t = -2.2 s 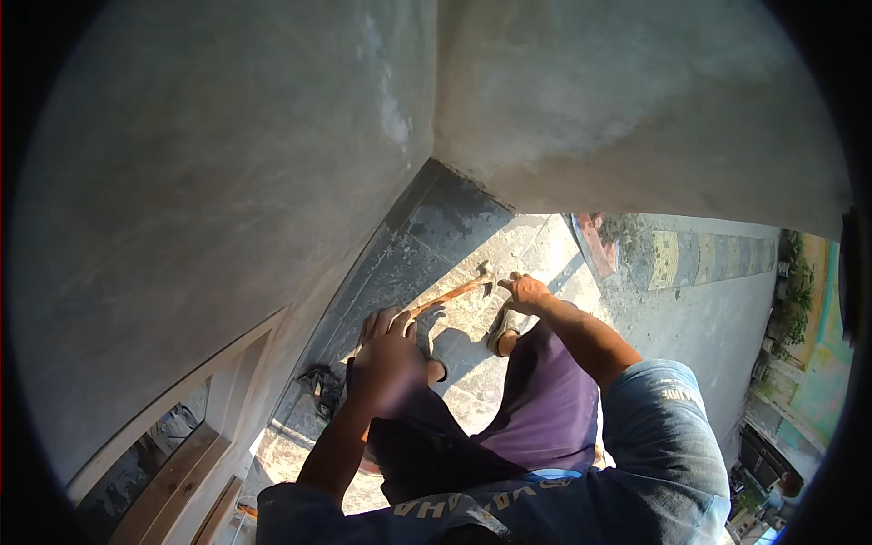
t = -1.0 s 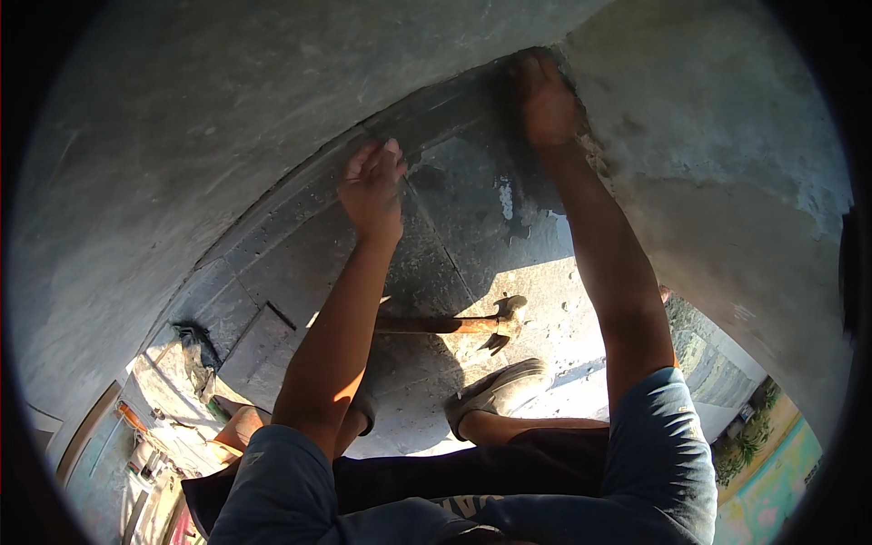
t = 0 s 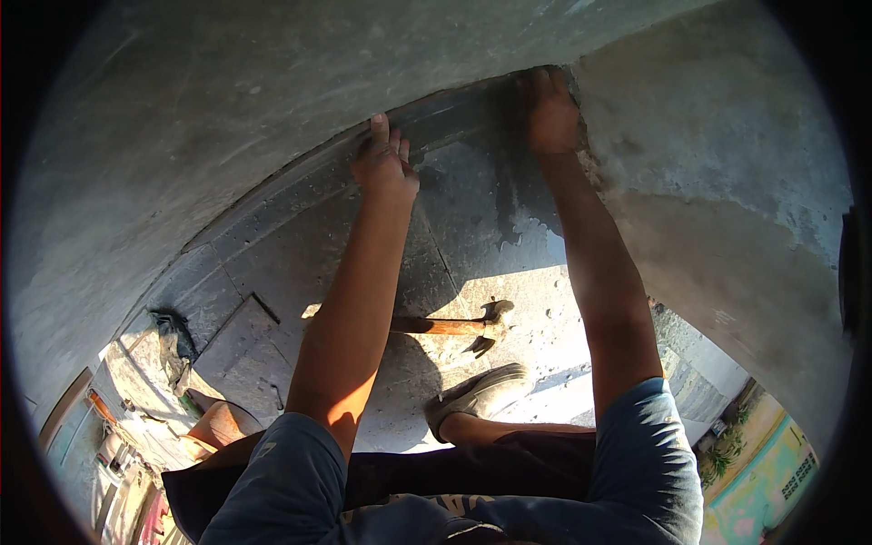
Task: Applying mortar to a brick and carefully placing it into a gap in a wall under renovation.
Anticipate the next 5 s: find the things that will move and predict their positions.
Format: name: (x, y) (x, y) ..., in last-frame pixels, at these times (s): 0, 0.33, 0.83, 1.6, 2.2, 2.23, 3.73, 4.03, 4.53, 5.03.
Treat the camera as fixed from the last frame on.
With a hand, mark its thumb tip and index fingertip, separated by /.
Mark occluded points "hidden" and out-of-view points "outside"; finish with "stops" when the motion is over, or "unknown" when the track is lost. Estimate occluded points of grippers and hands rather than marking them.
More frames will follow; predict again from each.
left hand: (378, 115)/(379, 124) (375, 116)/(376, 126) (376, 112)/(378, 124) (403, 117)/(394, 122) (393, 112)/(387, 127) (392, 112)/(387, 127) (374, 106)/(376, 127) (381, 124)/(377, 125) (384, 148)/(378, 128) (366, 139)/(370, 115)

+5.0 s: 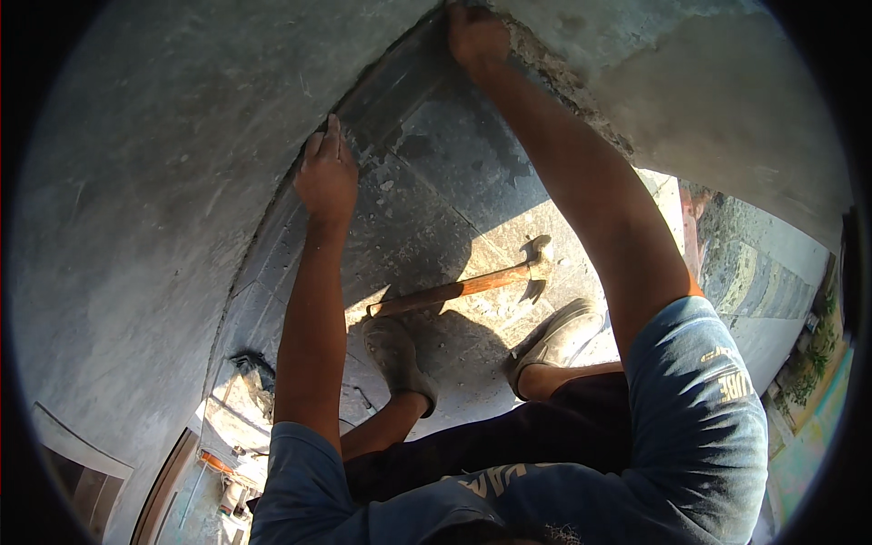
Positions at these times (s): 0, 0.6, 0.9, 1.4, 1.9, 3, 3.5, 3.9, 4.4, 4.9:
left hand: (341, 137)/(334, 116) (337, 138)/(331, 117) (351, 132)/(348, 109) (355, 132)/(349, 108) (364, 141)/(362, 111) (296, 263)/(293, 252) (372, 186)/(358, 170) (368, 167)/(353, 146) (349, 165)/(341, 146) (350, 152)/(344, 136)
right hand: (452, 7)/(464, 20) (457, 34)/(461, 26) (457, 56)/(457, 41) (478, 55)/(484, 36) (480, 69)/(488, 51) (476, 85)/(483, 63) (475, 52)/(456, 19) (490, 40)/(455, 9) (480, 39)/(455, 8) (485, 29)/outside

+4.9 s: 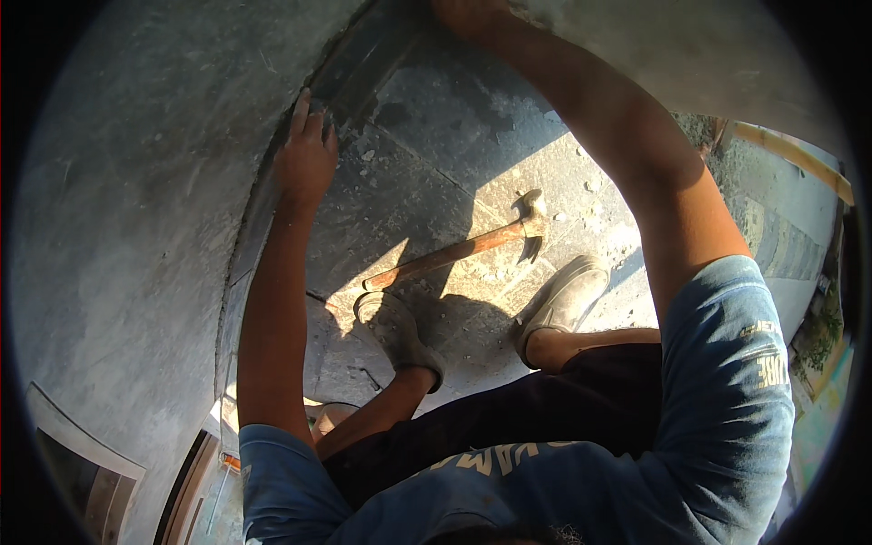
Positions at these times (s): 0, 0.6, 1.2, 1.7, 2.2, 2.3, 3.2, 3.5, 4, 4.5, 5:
left hand: (327, 130)/(319, 116) (331, 131)/(323, 120) (331, 140)/(328, 121) (344, 280)/(347, 243) outside outside outside outside (234, 542)/(238, 539) unknown
right hand: outside (479, 39)/(448, 0) (476, 43)/(454, 10) (547, 194)/(537, 137) outside unknown

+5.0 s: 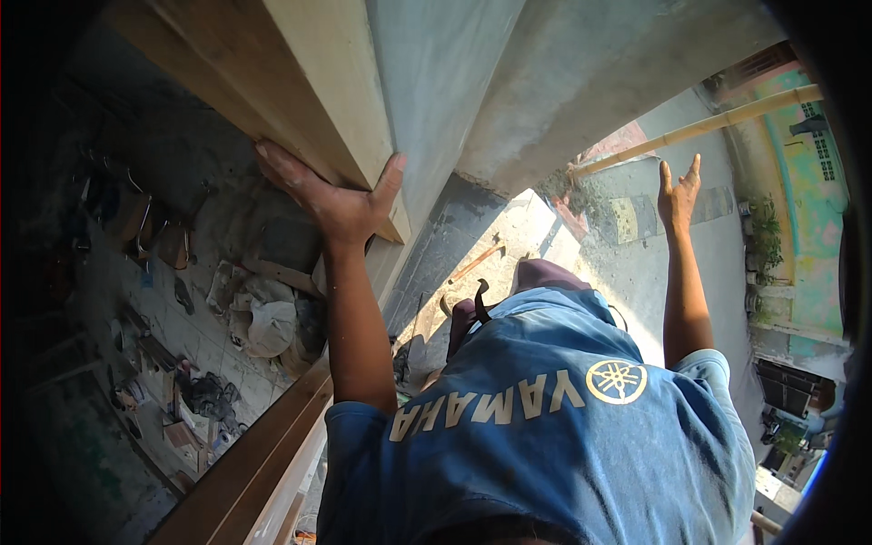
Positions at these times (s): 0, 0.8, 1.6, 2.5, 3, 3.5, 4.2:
left hand: (402, 162)/(263, 145) (387, 154)/(256, 141) (382, 154)/(268, 138) (472, 338)/(468, 344) (495, 337)/(484, 330) (505, 360)/(506, 372) (515, 346)/(504, 344)
right hand: (664, 164)/(697, 158) (641, 247)/(658, 245) outside (602, 238)/(600, 236) (588, 219)/(586, 218) (582, 226)/(581, 223) (559, 201)/(559, 204)

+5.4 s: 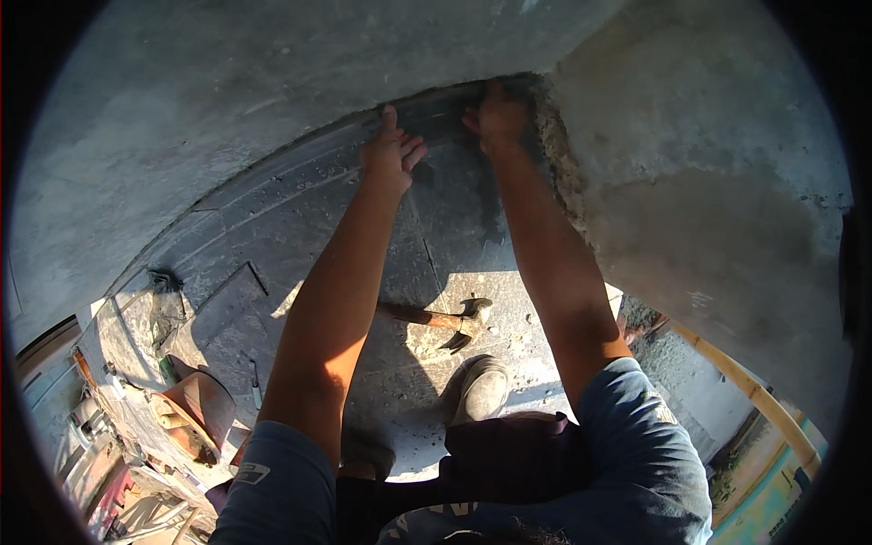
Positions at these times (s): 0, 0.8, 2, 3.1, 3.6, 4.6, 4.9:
dark rectangular skirting tile backed with mortar: (452, 109) (461, 112) (159, 500) (185, 496) (189, 491) outside outside
pointed steel trowel: hidden hidden (178, 496) (196, 415) (236, 431) (168, 433) (169, 423)
reddish mortar bucket with yellow handle: (198, 413) (198, 413) (198, 413) (195, 411) (227, 423) (242, 427) (242, 427)
left hand: (391, 105)/(400, 132) (398, 143)/(403, 137) (148, 476)/(146, 467) (208, 481)/(198, 457) (209, 472)/(201, 449) (198, 517)/(211, 507) (200, 515)/(212, 508)
right hand: (493, 80)/(485, 93) (497, 117)/(497, 106) (123, 449)/(121, 438) (196, 413)/(198, 408) (222, 427)/(223, 419) (174, 411)/(155, 409) (170, 398)/(152, 395)

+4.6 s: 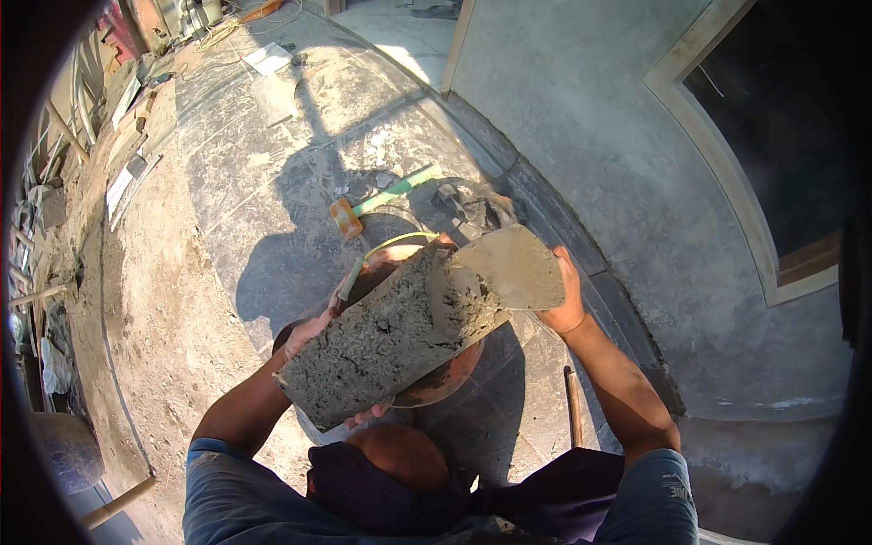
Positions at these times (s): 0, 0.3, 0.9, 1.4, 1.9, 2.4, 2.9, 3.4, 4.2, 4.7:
dark rectangular skirting tile backed with mortar: (388, 334) (384, 344) (352, 304) (316, 289) (320, 292) (331, 299) (359, 316) (353, 302) (345, 324) (366, 364)
pointed steel trowel: (504, 270) (528, 281) (454, 301) (438, 303) (395, 335) (470, 284) (482, 279) (520, 302) (516, 291) (488, 291)
left hand: (312, 294)/(399, 348) (310, 296)/(395, 348) (304, 282)/(379, 312) (274, 278)/(337, 286) (278, 283)/(342, 291) (288, 281)/(351, 292) (329, 287)/(392, 310) (315, 276)/(380, 296) (308, 287)/(368, 319) (344, 328)/(378, 372)
right hand: (525, 282)/(535, 257) (547, 285)/(559, 265) (528, 358)/(536, 360) (498, 324)/(505, 320) (436, 361)/(442, 361) (509, 348)/(510, 326) (505, 320)/(517, 303) (532, 356)/(540, 330) (572, 340)/(574, 327) (563, 278)/(590, 279)

